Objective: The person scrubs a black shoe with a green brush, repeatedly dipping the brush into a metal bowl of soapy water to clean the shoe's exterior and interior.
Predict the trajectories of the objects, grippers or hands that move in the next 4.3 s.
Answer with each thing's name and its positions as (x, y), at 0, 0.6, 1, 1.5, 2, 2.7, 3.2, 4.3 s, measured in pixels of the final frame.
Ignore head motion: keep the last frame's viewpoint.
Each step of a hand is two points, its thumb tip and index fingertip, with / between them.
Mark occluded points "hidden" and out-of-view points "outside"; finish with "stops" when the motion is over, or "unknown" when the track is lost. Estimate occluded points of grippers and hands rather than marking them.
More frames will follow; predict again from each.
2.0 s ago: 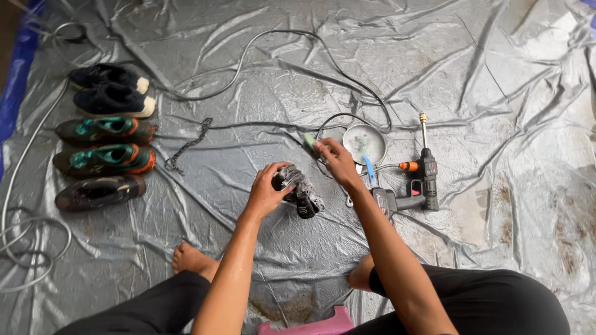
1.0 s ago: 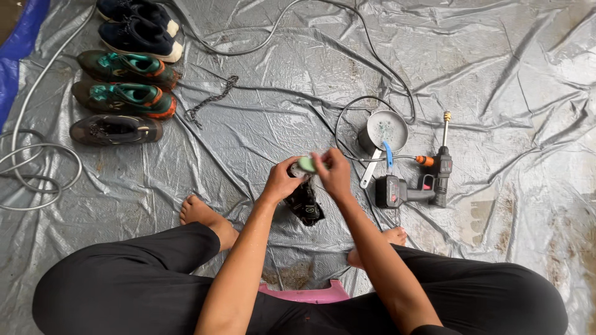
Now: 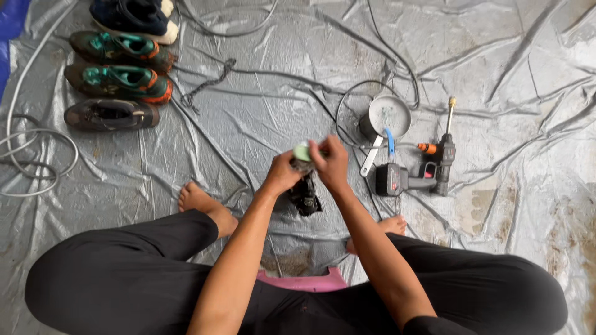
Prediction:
green scrub brush: (303, 153) (298, 159) (299, 159) (319, 148) (308, 158) (299, 167) (325, 150) (332, 143)
right hand: (310, 141)/(322, 151) (300, 146)/(312, 154) (308, 145)/(316, 155) (330, 136)/(338, 141) (319, 143)/(329, 146) (308, 150)/(318, 155) (338, 138)/(345, 142) (342, 131)/(351, 137)

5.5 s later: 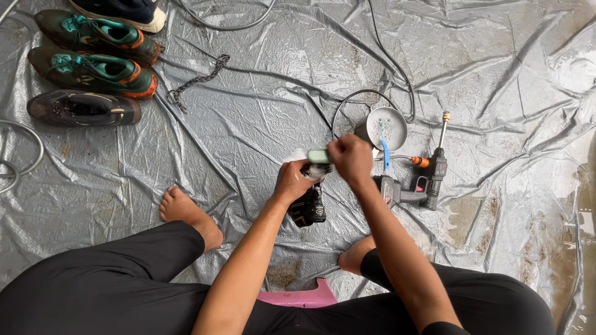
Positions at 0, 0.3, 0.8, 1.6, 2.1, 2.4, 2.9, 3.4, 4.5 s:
black soapy shoe: (307, 197) (304, 194) (307, 206) (306, 200) (306, 197) (308, 192) (312, 157) (298, 152) (291, 160)
green scrub brush: (319, 156) (333, 150) (288, 178) (305, 169) (334, 153) (336, 150) (383, 132) (305, 137) (304, 157)
left hand: (321, 173)/(318, 162) (315, 173)/(312, 157) (324, 171)/(321, 162) (316, 171)/(312, 159) (318, 171)/(316, 157) (315, 170)/(312, 155) (317, 151)/(300, 127) (301, 162)/(290, 148) (306, 175)/(300, 167)
right hand: (332, 144)/(340, 155) (346, 139)/(354, 152) (294, 159)/(307, 170) (315, 153)/(324, 163) (344, 143)/(348, 153) (345, 140)/(351, 150) (386, 132)/(394, 129) (311, 145)/(309, 140) (308, 154)/(313, 156)

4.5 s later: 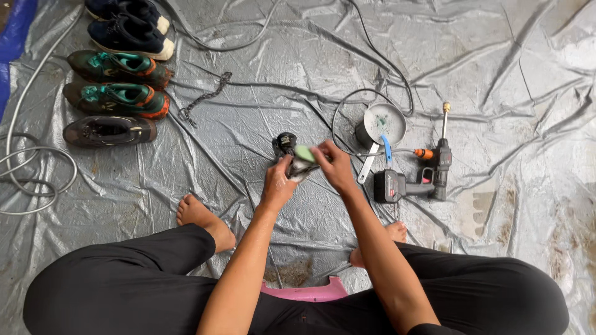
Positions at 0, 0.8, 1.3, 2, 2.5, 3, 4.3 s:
black soapy shoe: (292, 156) (298, 158) (294, 149) (300, 153) (307, 157) (308, 159) (300, 150)
green scrub brush: (304, 154) (318, 155) (293, 159) (305, 167) (326, 163) (337, 163) (327, 162)
left hand: (307, 169)/(301, 163) (309, 174)/(302, 160) (312, 169)/(307, 164) (315, 178)/(311, 163) (319, 179)/(319, 164) (317, 183)/(315, 165) (311, 170)/(302, 157)
right hand: (308, 150)/(312, 152) (324, 150)/(330, 153) (299, 151)/(310, 153) (309, 154)/(327, 160) (330, 151)/(339, 160) (345, 158)/(353, 166) (338, 158)/(339, 168)

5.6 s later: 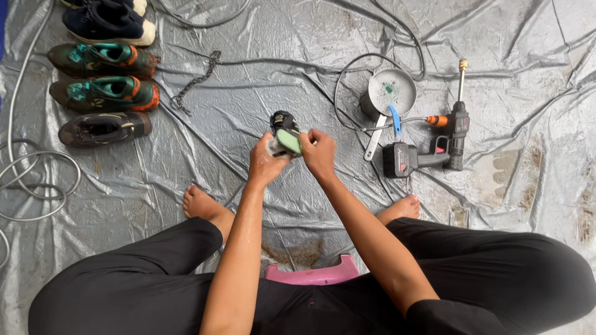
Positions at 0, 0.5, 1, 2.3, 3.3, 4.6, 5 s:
black soapy shoe: (283, 133) (283, 138) (277, 140) (282, 136) (291, 136) (307, 146) (303, 144)
green scrub brush: (290, 141) (305, 145) (304, 149) (286, 148) (290, 148) (327, 139) (315, 139)
left hand: (293, 156)/(280, 147) (279, 159)/(267, 150) (272, 157)/(264, 149) (287, 166)/(278, 144) (295, 164)/(267, 138) (317, 163)/(306, 128) (317, 149)/(293, 130)
right hand: (302, 136)/(304, 145) (315, 146)/(315, 155) (314, 149)/(313, 158) (296, 139)/(296, 148) (298, 142)/(304, 151) (335, 135)/(334, 152) (326, 131)/(321, 152)

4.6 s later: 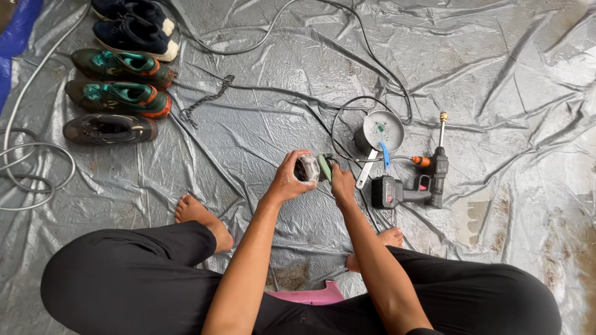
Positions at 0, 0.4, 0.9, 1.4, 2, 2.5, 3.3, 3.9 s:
black soapy shoe: (310, 168) (306, 165) (291, 153) (290, 168) (295, 172) (299, 171) (298, 170) (296, 166)
green scrub brush: (325, 167) (315, 165) (359, 134) (384, 142) (311, 187) (292, 194) (300, 192) (299, 189)
left hand: (317, 185)/(311, 152) (320, 171)/(299, 152) (284, 174)/(271, 170) (274, 176)/(284, 181) (278, 184)/(298, 186) (283, 188)/(300, 188) (279, 184)/(297, 188) (278, 179)/(298, 181)
right hand: (333, 165)/(330, 180) (326, 159)/(318, 178) (357, 140)/(364, 142) (383, 145)/(387, 146) (320, 181)/(327, 191) (300, 182)/(306, 196) (305, 182)/(318, 193) (308, 181)/(319, 192)

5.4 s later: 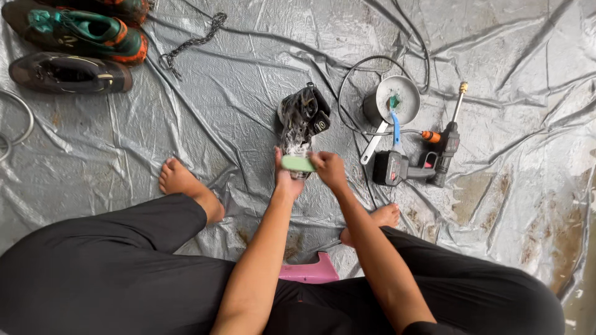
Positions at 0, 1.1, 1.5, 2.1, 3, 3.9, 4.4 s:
green scrub brush: (298, 164) (297, 158) (312, 158) (292, 156) (312, 157) (300, 158) (306, 161)
right hand: (307, 155)/(312, 165) (312, 153)/(312, 166) (328, 157)/(327, 169) (312, 150)/(312, 158) (329, 155)/(327, 165) (316, 154)/(317, 167) (320, 155)/(322, 169)

